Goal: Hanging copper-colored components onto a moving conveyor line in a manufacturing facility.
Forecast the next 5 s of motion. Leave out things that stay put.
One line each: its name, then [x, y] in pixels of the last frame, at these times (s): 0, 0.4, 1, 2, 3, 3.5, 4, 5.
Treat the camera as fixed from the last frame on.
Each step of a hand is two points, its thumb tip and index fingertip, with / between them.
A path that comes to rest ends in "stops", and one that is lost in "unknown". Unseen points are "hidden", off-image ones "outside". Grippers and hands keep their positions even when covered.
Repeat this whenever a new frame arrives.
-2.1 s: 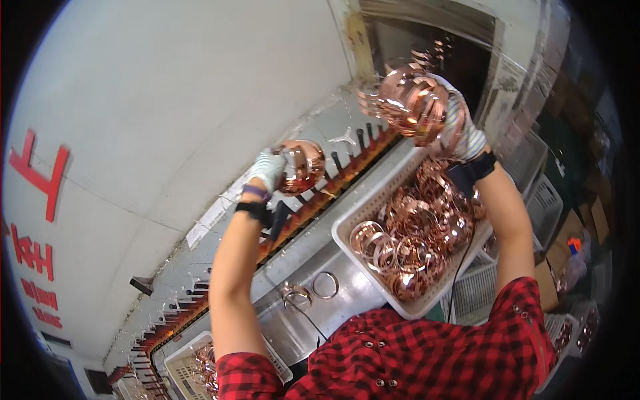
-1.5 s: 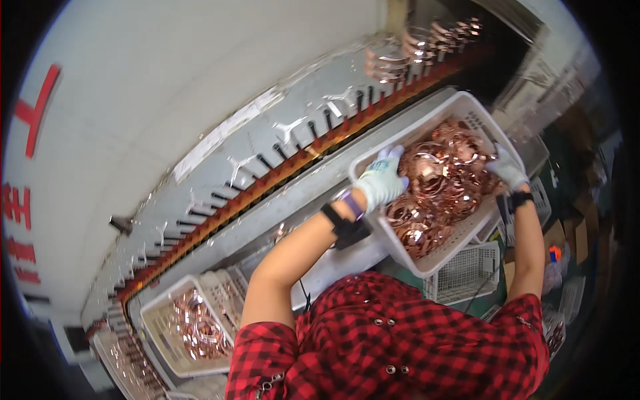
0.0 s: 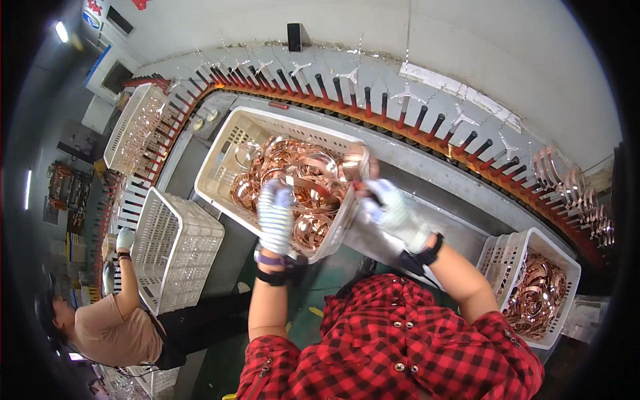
bunch of copper rings: hidden hidden [535, 148] [550, 174] [566, 187] [551, 184] [557, 189] [433, 173]
left hand: [287, 189]/[285, 184] [337, 191]/[327, 164] [534, 136]/[529, 116] [544, 172]/[543, 160] [564, 172]/[565, 155] [552, 171]/[540, 150] [553, 174]/[553, 168] [406, 165]/[396, 139]
right hand: [367, 204]/[364, 184] [431, 236]/[437, 212] [515, 289]/[536, 278] [523, 286]/[540, 274] [521, 288]/[538, 274] [518, 286]/[537, 272] [519, 285]/[537, 272] [584, 213]/[588, 204]

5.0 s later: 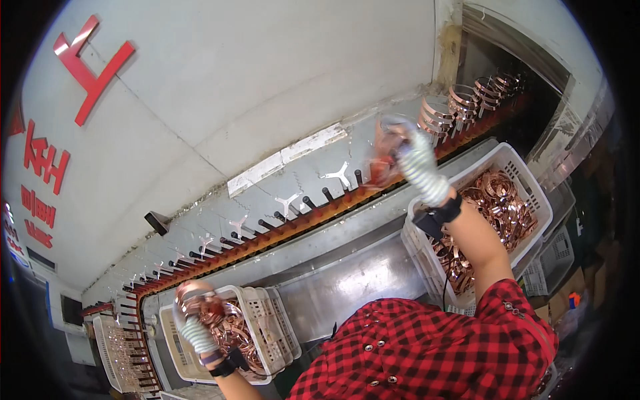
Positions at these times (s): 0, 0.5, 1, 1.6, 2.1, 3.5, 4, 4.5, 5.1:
bunch of copper rings: [199, 302] [205, 333] hidden hidden hidden hidden hidden hidden hidden
bunch of copper rings: [387, 155] [361, 150] [401, 142] [396, 141] [409, 130] [427, 134] [428, 122] [447, 115] [460, 106]
left hand: [190, 307]/[178, 296] [229, 307]/[211, 293] [258, 307]/[234, 296] [257, 307]/[236, 296] stops
right hand: [390, 140]/[388, 123] [372, 148]/[367, 134] [388, 147]/[386, 144] [397, 143]/[393, 141] [428, 124]/[417, 115] [445, 117]/[432, 116] [446, 116]/[428, 117] [457, 92]/[443, 93] [469, 84]/[456, 83]

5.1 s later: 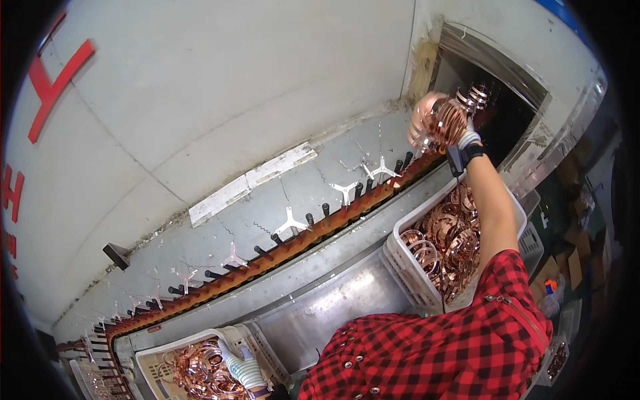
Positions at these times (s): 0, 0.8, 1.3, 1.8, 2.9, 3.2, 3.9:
bunch of copper rings: [438, 122] [421, 134] [430, 125] [458, 101] [481, 201] [430, 239] [411, 244]
right hand: [446, 100]/[432, 100] [437, 113]/[421, 116] [435, 112]/[425, 112] [448, 104]/[446, 93] [497, 185]/[482, 183] [451, 250]/[454, 214] [385, 146]/[387, 135]

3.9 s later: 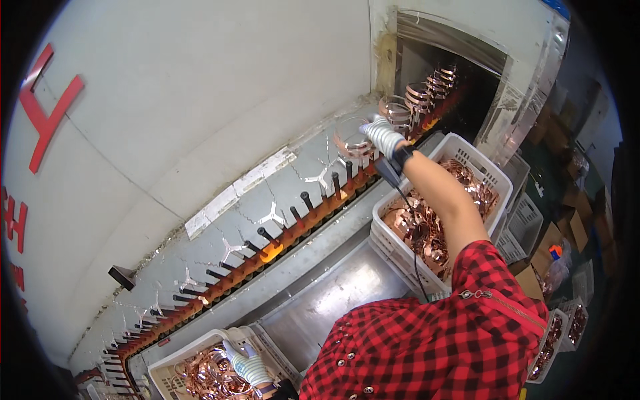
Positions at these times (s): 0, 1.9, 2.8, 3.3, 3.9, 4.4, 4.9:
bunch of copper rings: [356, 142] [387, 122] [422, 94] [396, 108] [428, 100] [417, 98] [444, 75]
left hand: [246, 348]/[223, 340] [242, 349]/[218, 343] [237, 344]/[213, 336] [236, 343]/[213, 336] [238, 329]/[214, 325] [235, 337]/[211, 336] [234, 335]/[210, 334]
right hand: [362, 131]/[364, 122] [393, 122]/[392, 115] [428, 89]/[429, 86] [405, 93]/[406, 77] [436, 107]/[434, 104] [429, 91]/[423, 93] [445, 59]/[442, 62]

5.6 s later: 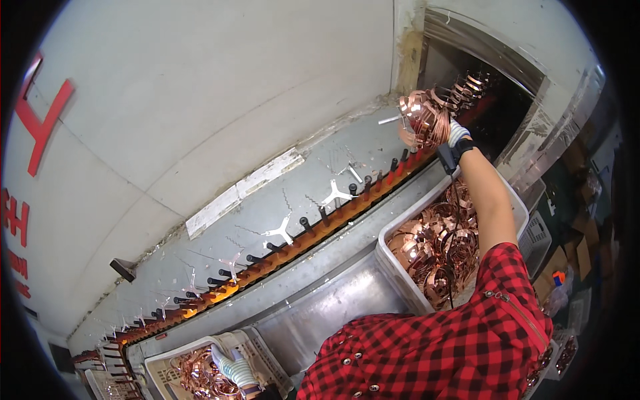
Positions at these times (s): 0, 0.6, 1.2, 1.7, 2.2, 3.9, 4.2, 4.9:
bunch of copper rings: [425, 119] [403, 253] [491, 224] [452, 222] hidden hidden hidden hidden
three-pronged metal holder: [397, 118] [360, 264] [304, 301] [278, 332] [242, 379] outside [310, 351] [366, 275]
bunch of copper rings: hidden hidden hidden hidden hidden [311, 197] [292, 217] [420, 222]
left hand: [232, 354]/[212, 346] [360, 278]/[353, 252] [314, 308]/[317, 300] [282, 335]/[290, 320] [244, 380]/[236, 369] outside/[240, 396] [327, 365]/[322, 360] [378, 275]/[365, 272]
right hand: [424, 117]/[425, 118] [416, 251]/[404, 237] [502, 220]/[495, 198] [474, 249]/[471, 224] [477, 190]/[469, 171] [319, 179]/[318, 179] [299, 206]/[292, 193] [417, 206]/[406, 203]

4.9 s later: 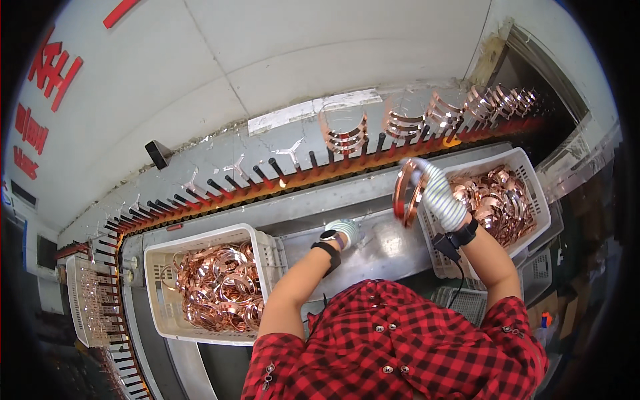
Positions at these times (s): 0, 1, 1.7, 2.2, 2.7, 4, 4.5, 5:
three-pronged metal holder: [350, 230] [370, 235] stops
bunch of copper rings: [410, 191] [456, 139] [432, 121] [433, 145] [433, 116] [391, 133] [354, 135] [299, 93]
bunch of copper rings: hidden [311, 123] [345, 131] [362, 175] [393, 126] [282, 299] [242, 292] [242, 292]
left hand: [359, 234]/[349, 226] [317, 125]/[301, 98] [348, 120]/[337, 115] [364, 145]/[356, 119] [394, 117]/[387, 113] [269, 306]/[249, 289] [225, 302]/[213, 295] [232, 311]/[213, 304]
right hand: [412, 171]/[401, 164] [433, 137]/[431, 123] [437, 102]/[420, 108] [450, 115]/[437, 106] [438, 119]/[441, 107] [405, 121]/[392, 121] [362, 121]/[355, 109] [306, 80]/[306, 80]

